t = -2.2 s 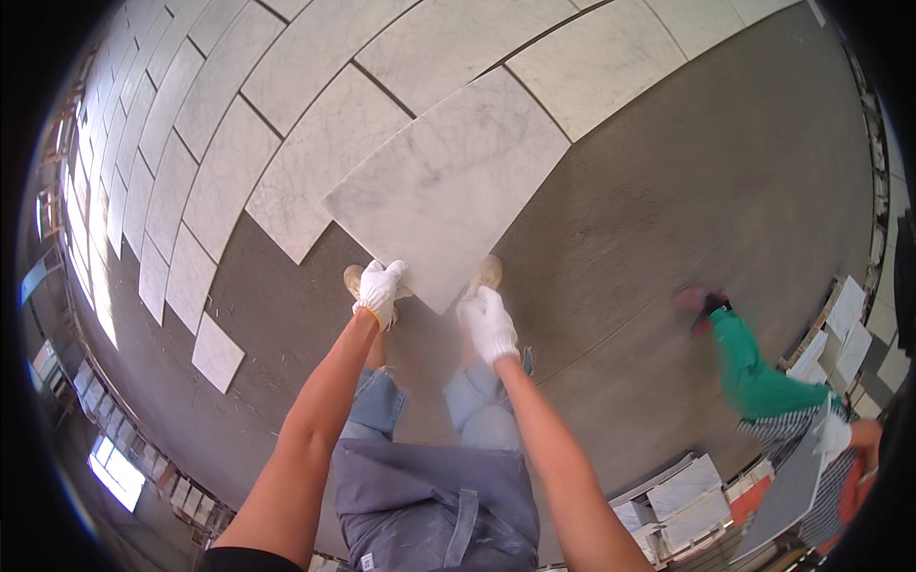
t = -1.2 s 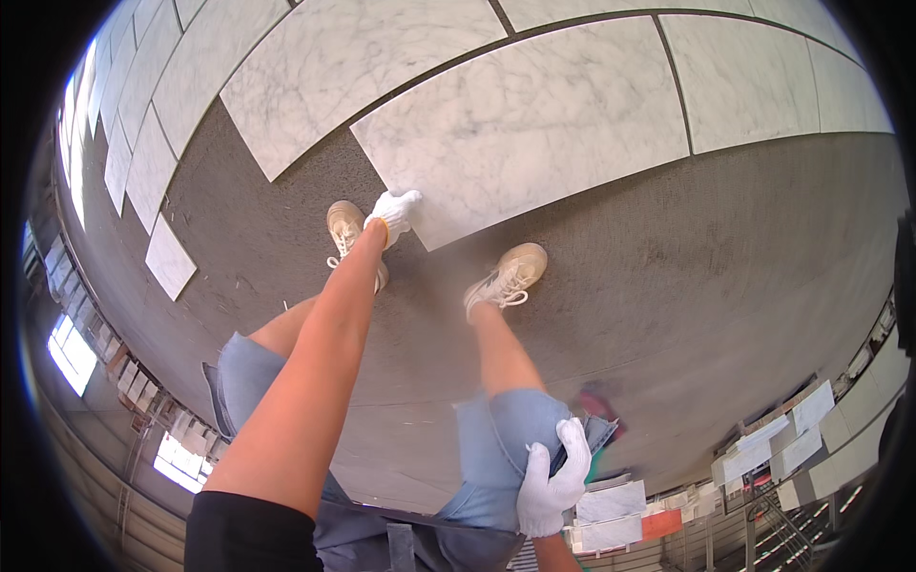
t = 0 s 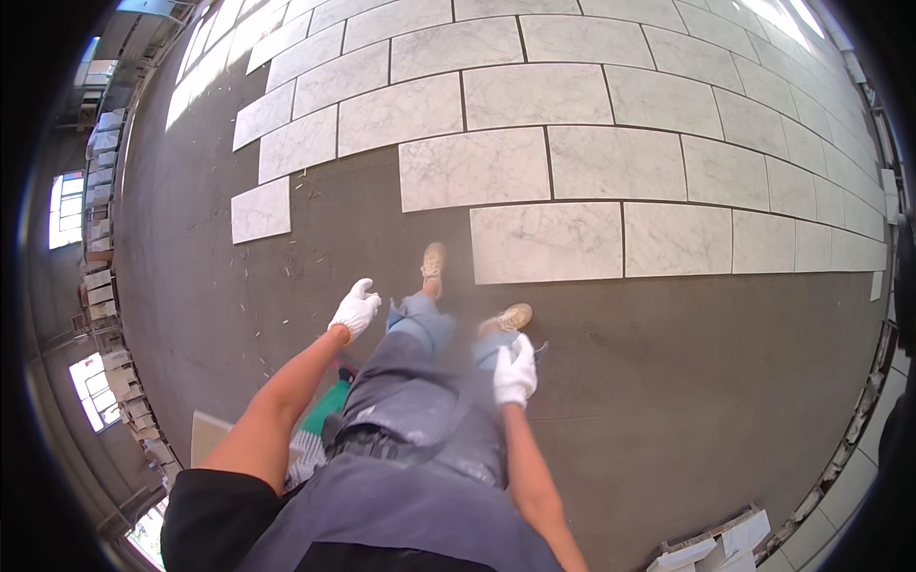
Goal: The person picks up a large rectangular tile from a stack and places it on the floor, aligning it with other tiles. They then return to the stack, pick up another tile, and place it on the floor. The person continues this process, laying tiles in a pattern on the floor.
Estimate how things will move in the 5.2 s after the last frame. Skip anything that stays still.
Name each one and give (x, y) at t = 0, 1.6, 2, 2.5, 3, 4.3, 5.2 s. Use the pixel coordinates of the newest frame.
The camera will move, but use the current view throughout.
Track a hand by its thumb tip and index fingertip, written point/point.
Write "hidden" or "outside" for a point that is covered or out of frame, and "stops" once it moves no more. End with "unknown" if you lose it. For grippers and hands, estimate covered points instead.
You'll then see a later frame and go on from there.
left hand: (379, 299)/(372, 284) (382, 360)/(383, 347) (376, 359)/(377, 342) (360, 385)/(362, 368) (359, 421)/(363, 404) (570, 428)/(566, 414) (693, 406)/(683, 403)
right hand: (503, 348)/(522, 337) (533, 410)/(535, 405) (517, 428)/(516, 426) (498, 446)/(494, 445) (491, 485)/(490, 480) (660, 480)/(656, 474) (791, 387)/(786, 382)

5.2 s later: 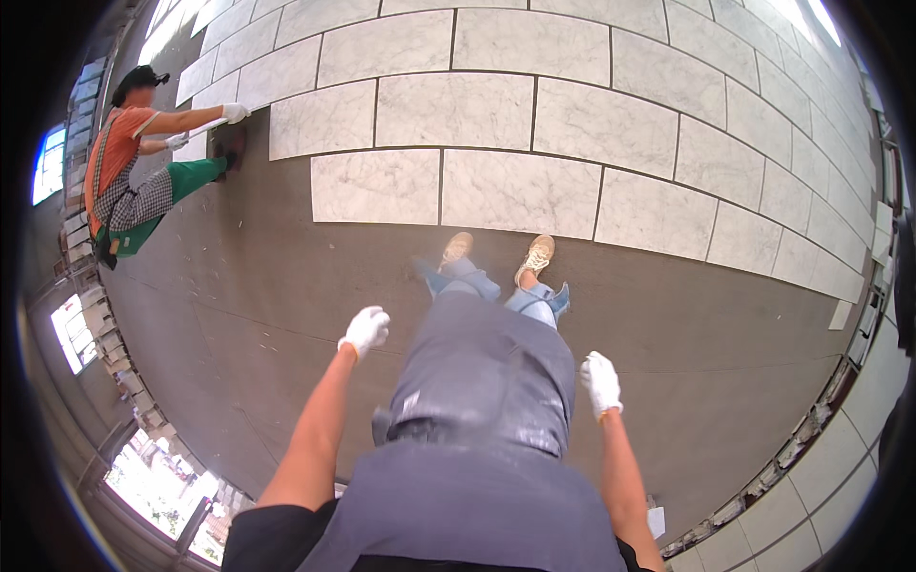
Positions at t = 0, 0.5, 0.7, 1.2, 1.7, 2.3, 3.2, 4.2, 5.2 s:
white marble tile: (521, 193) (521, 193) (521, 193) (521, 193) (521, 193) (521, 193) (506, 197) (503, 215) (510, 222)
left hand: (388, 315)/(386, 312) (478, 261)/(468, 255) (484, 284)/(475, 274) (473, 284)/(465, 283) (464, 286)/(455, 289) (462, 224)/(455, 222) (451, 159)/(455, 152) (440, 208)/(441, 200) (455, 295)/(451, 294)
right hand: (590, 360)/(590, 354) (556, 323)/(566, 318) (553, 320)/(565, 314) (530, 309)/(554, 295) (537, 308)/(555, 302) (563, 244)/(570, 242) (521, 173)/(533, 155) (530, 200)/(538, 196) (530, 208)/(538, 206)

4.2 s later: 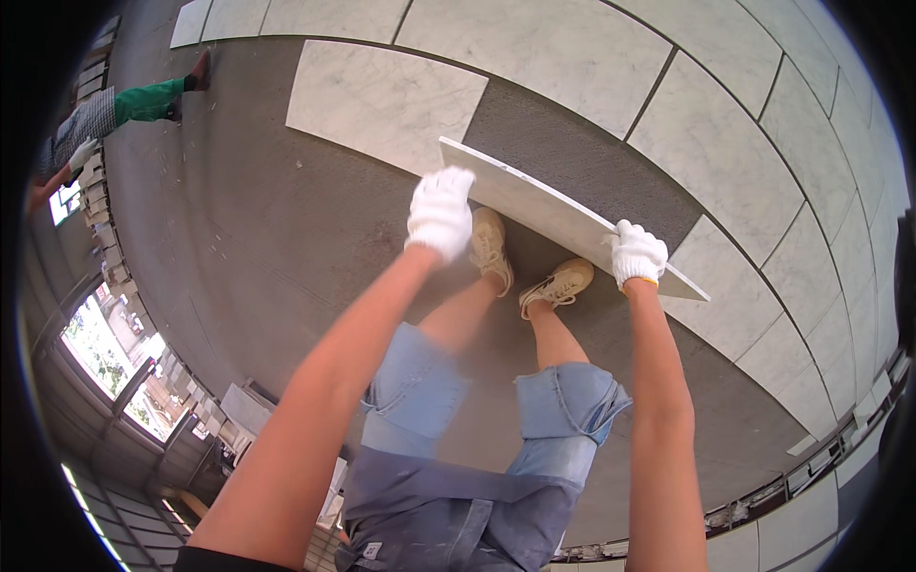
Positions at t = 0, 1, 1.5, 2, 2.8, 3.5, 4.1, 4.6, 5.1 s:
white marble tile: (555, 217) (558, 224) (560, 224) (556, 239) (535, 264) (524, 281) (521, 308) (488, 391) (493, 453)
left hand: (462, 203)/(470, 188) (437, 363)/(433, 356) (435, 360)/(432, 354) (440, 358)/(435, 350) (425, 226)/(424, 222) (434, 225)/(407, 229) (352, 299)/(344, 304) (393, 491)/(404, 486) (504, 533)/(512, 526)
right hand: (610, 238)/(624, 236) (604, 250)/(616, 251) (603, 251)/(614, 252) (596, 270)/(606, 271) (595, 319)/(604, 309) (635, 332)/(637, 353) (676, 371)/(685, 389) (658, 351)/(707, 318) (429, 425)/(434, 377)

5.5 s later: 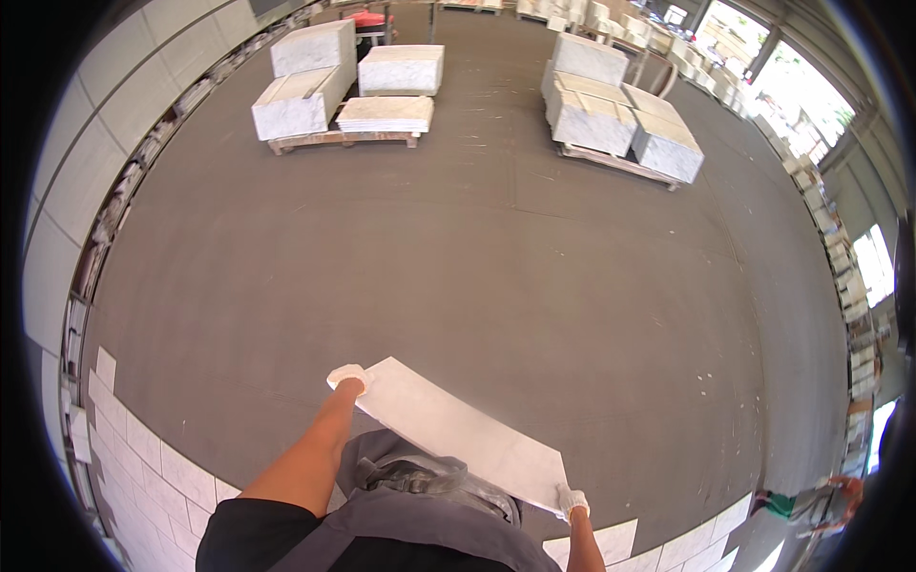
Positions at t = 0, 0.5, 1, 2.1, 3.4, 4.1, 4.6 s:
white marble tile: (461, 435) (439, 321) (406, 216) (378, 107) (392, 97) (393, 102) (392, 94)
left hand: (369, 376)/(359, 379) (338, 301)/(327, 311) (323, 208)/(312, 221) (328, 93)/(320, 103) (352, 84)/(346, 91) (354, 91)/(348, 97) (358, 80)/(355, 86)
right hand: (558, 484)/(564, 499) (546, 323)/(554, 341) (495, 200)/(504, 214) (442, 95)/(447, 103) (437, 85)/(441, 92) (440, 89)/(443, 95) (441, 81)/(440, 87)

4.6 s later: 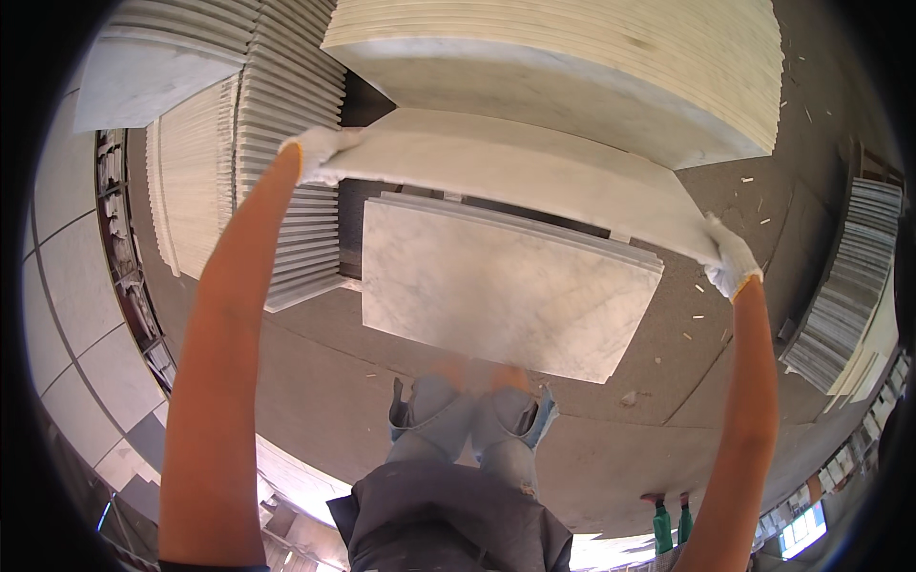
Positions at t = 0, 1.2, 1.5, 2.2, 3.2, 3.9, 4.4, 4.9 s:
white marble tile: (522, 169) (511, 104) stops
left hand: (359, 124)/(361, 145) (364, 467)/(373, 461) (331, 461)/(340, 455) (247, 402)/(258, 405) (246, 383)/(257, 382) (181, 266)/(194, 253) unknown
right hand: (715, 209)/(701, 230) (618, 378)/(612, 384) (448, 219)/(457, 235) unknown

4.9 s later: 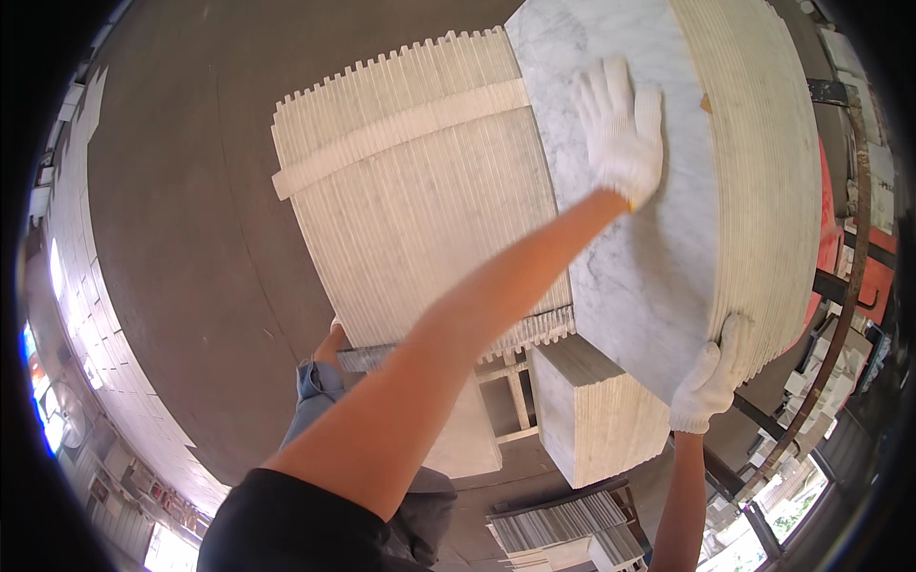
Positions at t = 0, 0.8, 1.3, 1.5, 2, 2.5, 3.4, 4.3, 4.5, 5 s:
white marble tile: (630, 214) (630, 214) (630, 214) (630, 214) (631, 246) (602, 230) (471, 252) (467, 478) (499, 455) (513, 415)
left hand: (636, 107)/(614, 83) (582, 365)/(586, 343) (697, 206)/(721, 192) (699, 198)/(725, 195) (689, 190)/(711, 182) (623, 152)/(656, 144) (374, 135)/(396, 124) (461, 492)/(464, 479) (500, 471)/(501, 461) (519, 424)/(519, 415)
right hand: (714, 345)/(734, 319) (717, 340)/(739, 316) (714, 335)/(734, 312) (714, 331)/(736, 311) (707, 383)/(710, 409) (670, 407)/(632, 367) (516, 440)/(528, 410) (486, 552)/(488, 541) (512, 525)/(515, 516) (532, 484)/(532, 476)

